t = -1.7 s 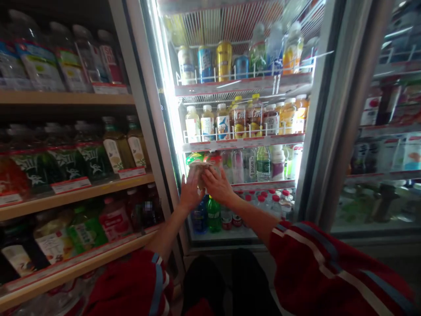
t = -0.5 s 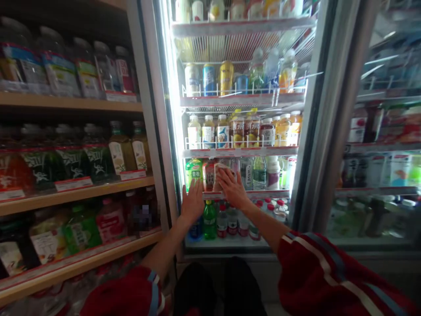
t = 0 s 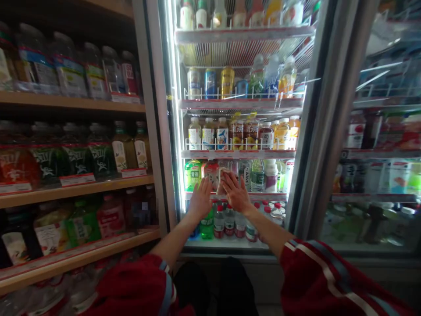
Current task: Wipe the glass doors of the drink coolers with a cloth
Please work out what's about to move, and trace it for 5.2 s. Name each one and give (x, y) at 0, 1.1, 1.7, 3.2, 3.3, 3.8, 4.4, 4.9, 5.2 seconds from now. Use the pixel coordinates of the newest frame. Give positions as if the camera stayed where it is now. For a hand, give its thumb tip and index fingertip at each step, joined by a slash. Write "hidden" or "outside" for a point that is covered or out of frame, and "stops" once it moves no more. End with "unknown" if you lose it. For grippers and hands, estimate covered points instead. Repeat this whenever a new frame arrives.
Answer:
small beige cloth: (223, 181) (229, 191) (230, 193) (229, 174) (222, 176) (208, 177) (193, 185) (216, 181) (231, 180)
left hand: (209, 199)/(211, 183) (220, 202)/(224, 186) (220, 205)/(223, 189) (210, 200)/(213, 185) (208, 199)/(210, 183) (194, 196)/(196, 180) (186, 196)/(186, 179) (204, 195)/(206, 178) (218, 198)/(222, 182)
right hand: (227, 194)/(220, 183) (233, 198)/(227, 188) (234, 203)/(229, 192) (230, 187)/(225, 175) (224, 187)/(219, 175) (210, 188)/(203, 177) (197, 191)/(188, 183) (221, 189)/(212, 179) (234, 190)/(227, 179)

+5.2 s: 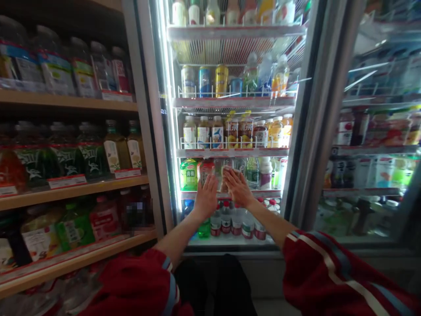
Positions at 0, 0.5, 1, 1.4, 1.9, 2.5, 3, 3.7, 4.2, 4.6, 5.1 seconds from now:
small beige cloth: (226, 178) (240, 182) (251, 184) (260, 183) (266, 175) (233, 173) (193, 172) (177, 197) (188, 203) (198, 204) (206, 202)
left hand: (214, 196)/(218, 180) (230, 198)/(235, 182) (241, 198)/(246, 183) (249, 198)/(254, 183) (246, 192)/(252, 178) (212, 194)/(213, 180) (186, 200)/(185, 184) (173, 222)/(171, 205) (175, 232)/(175, 212) (186, 227)/(187, 207) (197, 223)/(197, 205)
right hand: (229, 188)/(222, 177) (245, 188)/(237, 179) (255, 190)/(248, 180) (262, 190)/(257, 179) (266, 183)/(263, 171) (234, 180)/(228, 169) (195, 179)/(187, 171) (179, 208)/(171, 201) (191, 210)/(183, 202) (202, 213)/(193, 202) (209, 212)/(201, 200)

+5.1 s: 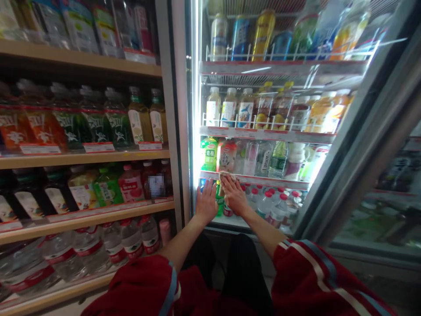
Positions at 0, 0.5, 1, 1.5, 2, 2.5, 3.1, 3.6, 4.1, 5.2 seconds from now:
small beige cloth: (225, 183) (235, 184) (239, 184) (245, 173) (236, 159) (240, 139) (225, 135) (205, 109) (199, 99) (221, 99)
left hand: (214, 201)/(216, 185) (225, 201)/(229, 185) (231, 201)/(235, 186) (236, 200)/(238, 184) (237, 181)/(243, 171) (236, 159)/(237, 152) (226, 147)/(229, 139) (214, 119)/(207, 105) (208, 111)/(200, 95) (226, 125)/(222, 102)
right hand: (227, 193)/(220, 180) (239, 194)/(231, 181) (244, 194)/(236, 180) (248, 180)/(242, 168) (245, 168)/(238, 153) (252, 143)/(251, 131) (249, 144)/(250, 129) (248, 134)/(245, 118) (249, 133)/(249, 118) (222, 113)/(217, 100)

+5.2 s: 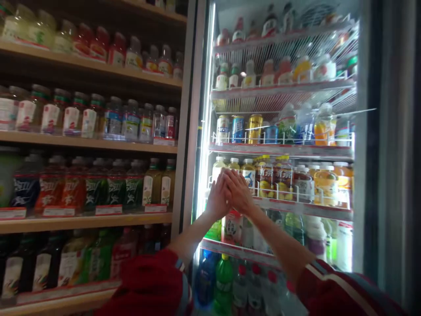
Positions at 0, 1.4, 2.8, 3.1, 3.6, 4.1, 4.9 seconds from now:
small beige cloth: (225, 176) (277, 180) (267, 171) (266, 172) (263, 171) (247, 172) (226, 165)
left hand: (230, 198)/(226, 178) (232, 183)/(233, 167) (223, 181)/(222, 165) (221, 180)/(219, 164) (226, 182)/(223, 166) (248, 180)/(250, 168) (225, 177)/(230, 165)
right hand: (226, 188)/(222, 176) (271, 189)/(268, 176) (261, 178)/(260, 164) (264, 183)/(261, 168) (256, 182)/(256, 166) (255, 179)/(258, 162) (255, 179)/(254, 165)

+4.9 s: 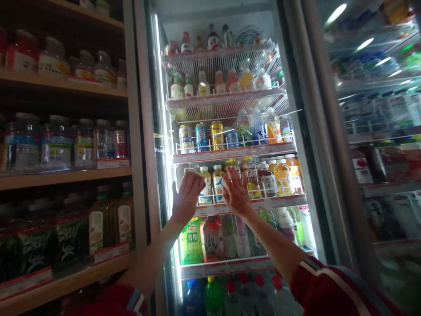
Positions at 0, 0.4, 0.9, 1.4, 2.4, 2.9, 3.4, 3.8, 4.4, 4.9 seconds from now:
small beige cloth: (193, 178) (194, 181) (205, 178) (213, 183) (262, 181) (280, 183) (295, 188) (259, 195) (234, 200) (193, 216)
left hand: (195, 191)/(198, 178) (198, 193)/(200, 179) (207, 193)/(205, 175) (193, 201)/(187, 183) (218, 200)/(214, 182) (232, 202)/(230, 185) (238, 209)/(237, 190) (227, 212)/(225, 194) (197, 226)/(192, 207) (182, 234)/(178, 214)
right hand: (225, 187)/(220, 173) (224, 188)/(219, 174) (210, 190)/(203, 180) (211, 191)/(208, 181) (252, 188)/(251, 175) (269, 191)/(269, 177) (282, 195)/(285, 180) (254, 204)/(250, 191) (230, 210)/(225, 196) (188, 233)/(181, 220)

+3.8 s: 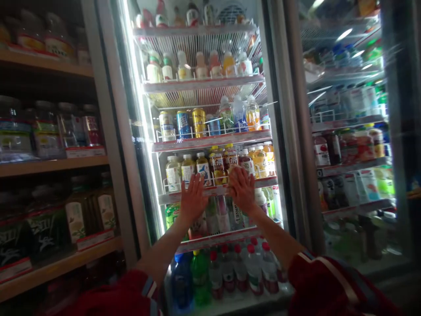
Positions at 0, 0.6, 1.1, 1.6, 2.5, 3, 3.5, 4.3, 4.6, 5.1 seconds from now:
small beige cloth: (236, 178) (213, 184) (175, 201) (190, 201) (238, 200) (202, 222) (188, 229) (201, 229) (190, 240) (186, 241)
left hand: (206, 195)/(205, 179) (179, 209)/(174, 193) (165, 217)/(161, 200) (163, 233)/(162, 212) (190, 243)/(187, 221) (181, 254)/(177, 232) (175, 262)/(173, 238) (184, 273)/(182, 247) (181, 282)/(182, 254) (178, 282)/(179, 255)
right hand: (231, 187)/(228, 175) (209, 193)/(204, 181) (171, 215)/(163, 205) (188, 213)/(179, 204) (235, 208)/(231, 195) (205, 232)/(195, 223) (192, 240)/(179, 232) (202, 241)/(193, 231) (192, 251)/(183, 243) (188, 256)/(177, 246)

